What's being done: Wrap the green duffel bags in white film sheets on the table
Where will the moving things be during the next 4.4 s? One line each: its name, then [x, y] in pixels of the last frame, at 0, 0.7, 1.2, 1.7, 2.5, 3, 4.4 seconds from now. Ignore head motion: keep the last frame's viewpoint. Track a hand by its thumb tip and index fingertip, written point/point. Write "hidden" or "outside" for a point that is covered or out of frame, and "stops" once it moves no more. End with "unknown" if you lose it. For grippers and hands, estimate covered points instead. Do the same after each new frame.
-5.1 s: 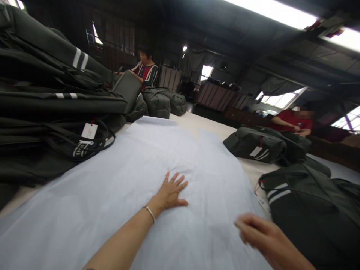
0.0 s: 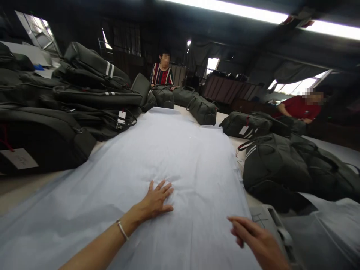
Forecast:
white film sheet: [166, 180] [166, 180] [166, 180] [166, 180] [150, 212] [154, 216] [160, 218]
left hand: [173, 209]/[175, 191] [176, 216]/[177, 191] [165, 192]/[168, 176] [158, 213]/[166, 187] outside outside outside

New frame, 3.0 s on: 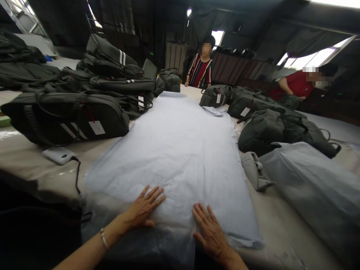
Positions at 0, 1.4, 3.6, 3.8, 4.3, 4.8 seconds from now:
left hand: [153, 229]/[166, 198] [173, 208]/[173, 195] [178, 224]/[184, 200] [179, 222]/[184, 200] [181, 221]/[184, 200] [175, 172]/[174, 157]

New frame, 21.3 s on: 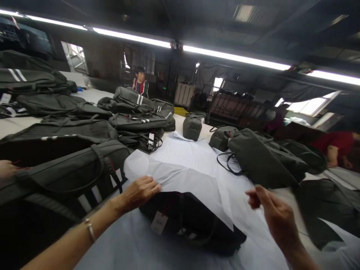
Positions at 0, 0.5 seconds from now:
left hand: [158, 187]/[160, 189] [163, 172]/[163, 160]
right hand: [252, 189]/[243, 192] [200, 210]/[199, 187]

